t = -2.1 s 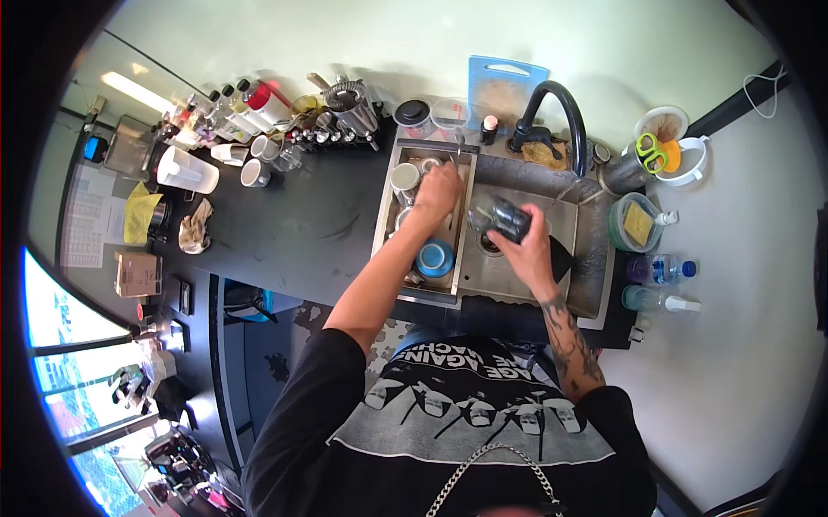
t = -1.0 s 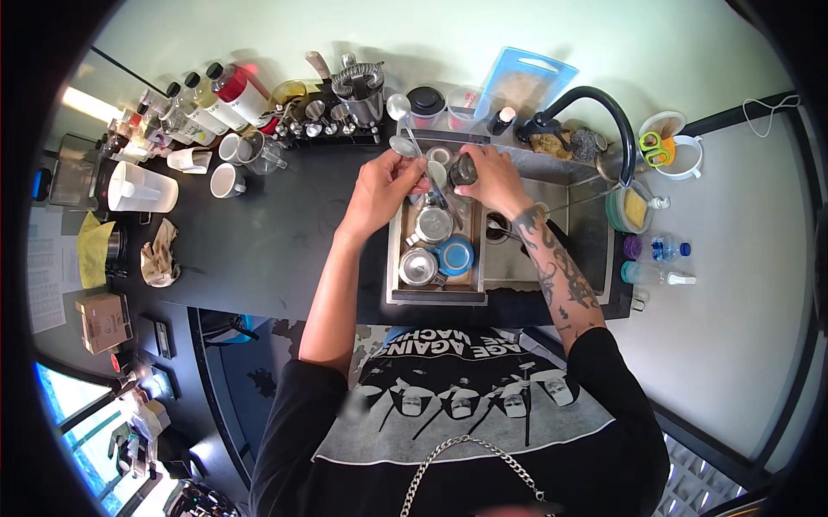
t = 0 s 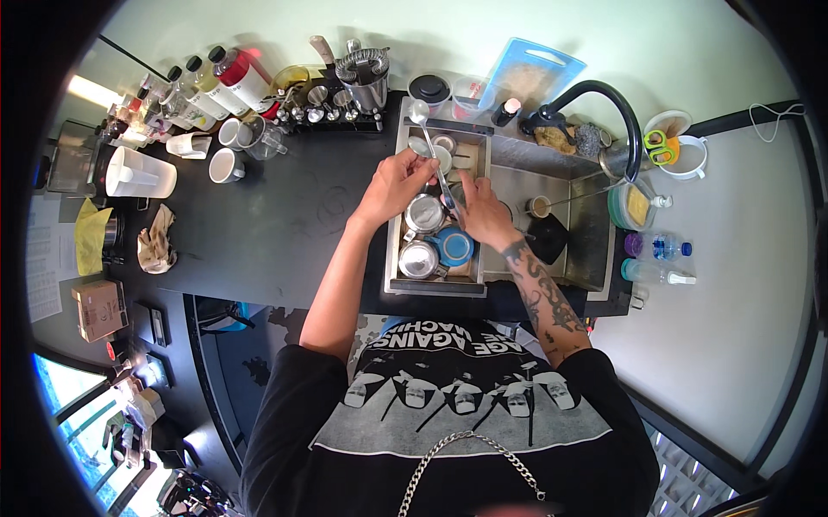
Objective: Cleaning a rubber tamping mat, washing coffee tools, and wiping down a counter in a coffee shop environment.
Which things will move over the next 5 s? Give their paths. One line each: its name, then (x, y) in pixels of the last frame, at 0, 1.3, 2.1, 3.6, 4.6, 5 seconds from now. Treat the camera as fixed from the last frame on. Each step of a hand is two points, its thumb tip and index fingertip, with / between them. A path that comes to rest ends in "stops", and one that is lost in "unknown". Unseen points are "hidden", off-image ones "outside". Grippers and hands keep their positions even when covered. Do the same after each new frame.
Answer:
bunch of metal spoons: (432, 155) (414, 182) hidden hidden hidden hidden
left hand: (435, 165)/(428, 171) (407, 169)/(404, 170) (424, 212)/(420, 193) (553, 225)/(541, 206) (518, 183)/(540, 194) (535, 206)/(532, 200)
right hand: (450, 203)/(465, 175) (409, 225)/(414, 205) (520, 216)/(540, 197) (524, 223)/(539, 197) (533, 230)/(545, 198) (539, 223)/(559, 191)

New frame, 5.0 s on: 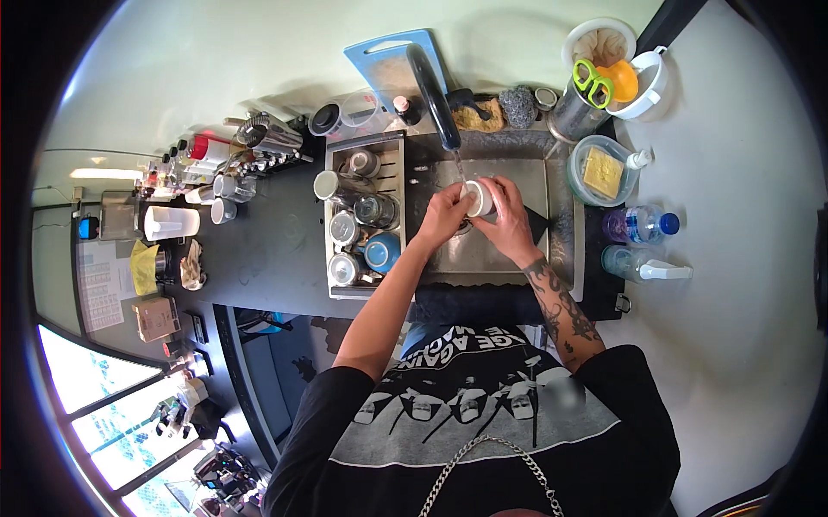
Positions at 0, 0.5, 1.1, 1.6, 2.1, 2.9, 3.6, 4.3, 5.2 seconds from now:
small grey and white ceramic cup: (476, 199) (475, 200) (462, 199) (473, 191) (471, 191) (467, 195) (475, 199) (478, 233) (385, 176)
left hand: (472, 199)/(474, 192) (494, 222)/(481, 193) (443, 184)/(469, 187) (450, 178)/(477, 181) (450, 180)/(474, 187) (482, 203)/(465, 195) (478, 191)/(469, 180) (457, 226)/(452, 225) (455, 247)/(455, 243)
right hand: (477, 217)/(488, 177) (474, 213)/(483, 187) (456, 220)/(462, 179) (468, 211)/(477, 169) (466, 211)/(476, 169) (456, 216)/(466, 181) (462, 215)/(479, 179) (470, 242)/(482, 211) (423, 196)/(417, 176)

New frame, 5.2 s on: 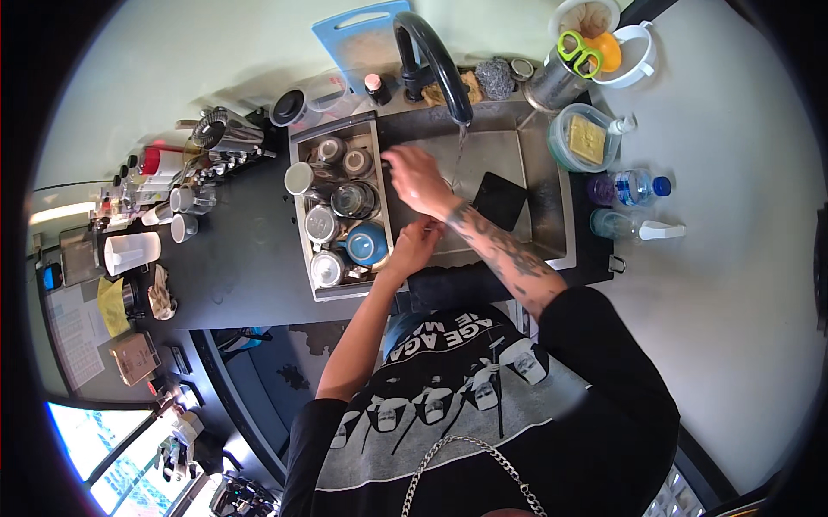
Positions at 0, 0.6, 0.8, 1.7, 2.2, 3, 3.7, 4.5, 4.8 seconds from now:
black rubber tamping mat: (498, 202) (496, 178) (487, 166) (457, 166) (477, 184) (433, 181) (474, 194) (457, 193) (477, 181)
left hand: (439, 228)/(438, 224) (450, 214)/(451, 217) (456, 202)/(451, 202) (439, 176)/(438, 175) (449, 170)/(449, 181) (411, 178)/(401, 172) (447, 178)/(449, 179) (427, 170)/(450, 178) (443, 176)/(451, 177)
right hand: (399, 178)/(391, 158) (500, 185)/(511, 179) (490, 167)/(499, 155) (473, 168)/(466, 161) (501, 182)/(493, 174) (453, 163)/(445, 166) (499, 181)/(491, 173) (464, 176)/(465, 169) (494, 166)/(494, 160)

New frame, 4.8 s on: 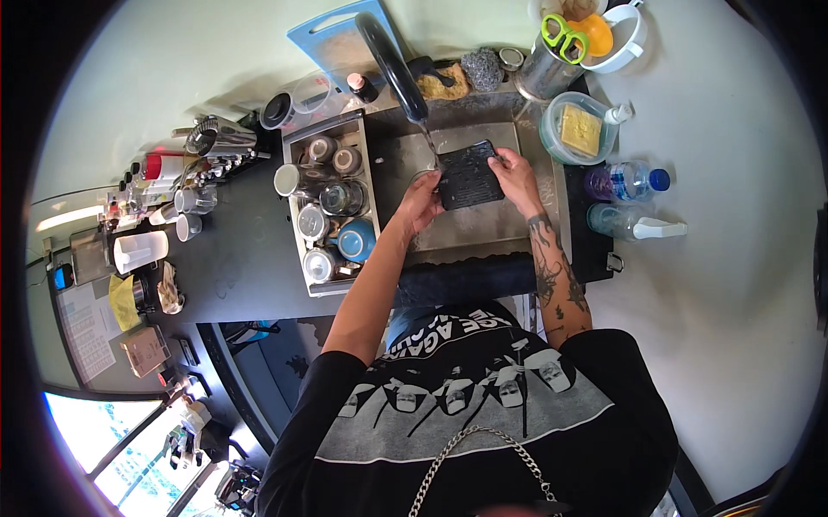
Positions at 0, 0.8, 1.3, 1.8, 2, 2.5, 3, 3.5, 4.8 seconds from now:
black rubber tamping mat: (468, 176) (431, 180) (452, 188) (424, 175) (441, 191) (466, 167) (427, 190) (422, 207) (490, 196)
black faucet lever: (437, 74) (437, 74) (437, 74) (437, 74) (437, 74) (437, 74) (437, 74) (433, 59) (426, 52)
left hand: (436, 171)/(446, 172) (405, 176)/(403, 170) (423, 183)/(419, 181) (415, 167)/(431, 165) (421, 177)/(433, 174) (437, 169)/(442, 170) (405, 185)/(400, 179) (411, 206)/(403, 198) (479, 194)/(468, 182)
right hand: (488, 160)/(490, 153) (450, 168)/(445, 167) (471, 172)/(468, 169) (426, 175)/(425, 155) (450, 163)/(439, 168) (479, 147)/(480, 138) (452, 170)/(450, 164) (436, 56)/(426, 56) (499, 188)/(504, 179)

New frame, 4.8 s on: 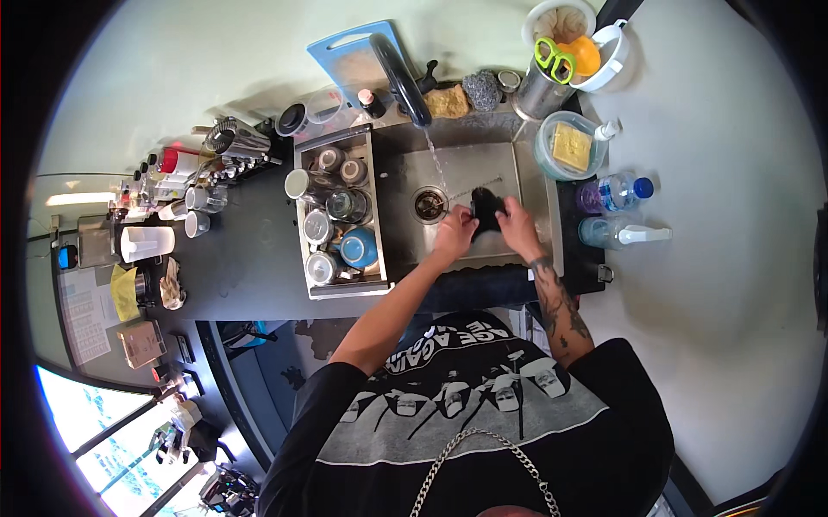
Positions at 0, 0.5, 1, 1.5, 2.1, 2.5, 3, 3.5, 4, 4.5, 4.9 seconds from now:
black rubber tamping mat: (486, 211) (492, 203) (509, 196) (515, 188) (522, 190) (481, 203) (422, 219) (407, 231) (394, 217) (407, 206) (411, 220)
left hand: (476, 209)/(467, 198) (480, 210)/(469, 202) (488, 217)/(481, 205) (480, 211)/(472, 198) (481, 210)/(473, 195) (463, 215)/(454, 201) (399, 222)/(386, 209) (380, 239)/(376, 232) (361, 260)/(357, 253) (374, 259)/(373, 251) (396, 238)/(384, 219)
right hand: (495, 203)/(500, 195) (513, 201)/(514, 192) (530, 202)/(535, 198) (522, 193)/(522, 190) (531, 192)/(532, 185) (511, 201)/(514, 197) (441, 211)/(441, 205) (403, 225)/(409, 211) (407, 209)/(403, 198) (413, 212)/(416, 199) (425, 212)/(417, 205)

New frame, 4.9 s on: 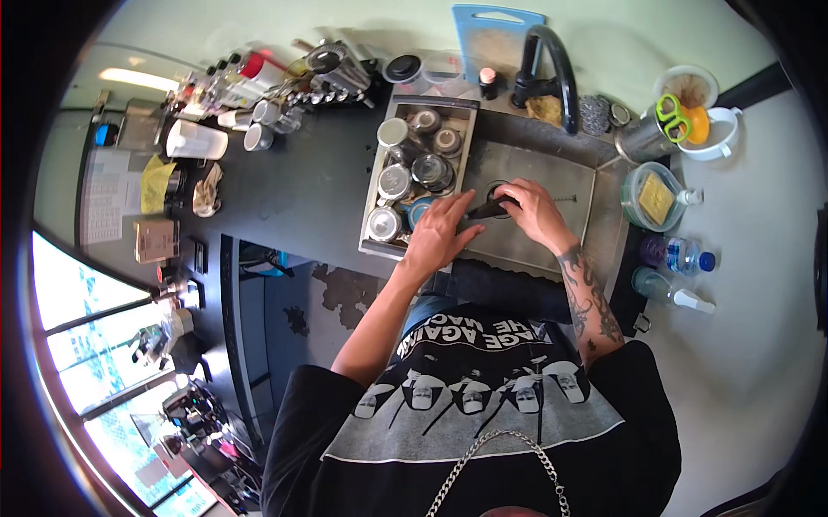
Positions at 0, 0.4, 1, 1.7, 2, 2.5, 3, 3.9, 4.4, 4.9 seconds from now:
black rubber tamping mat: (489, 208) (460, 208) (460, 204) (444, 225) (461, 217) (564, 264) (566, 225) (590, 268) (592, 269) (601, 287)
left hand: (474, 221)/(469, 198) (449, 226)/(439, 217) (458, 233)/(447, 222) (422, 253)/(416, 242) (445, 248)/(439, 235) (563, 314)/(570, 293) (546, 221)/(549, 223) (586, 244)/(584, 225) (573, 257)/(567, 237) (605, 268)/(615, 254)
right hand: (505, 206)/(500, 196) (462, 205)/(461, 182) (456, 199)/(467, 183) (457, 222)/(469, 205) (471, 216)/(478, 206) (568, 240)/(559, 231) (554, 249)/(561, 238) (605, 289)/(596, 306) (607, 280)/(622, 276) (594, 311)/(598, 317)

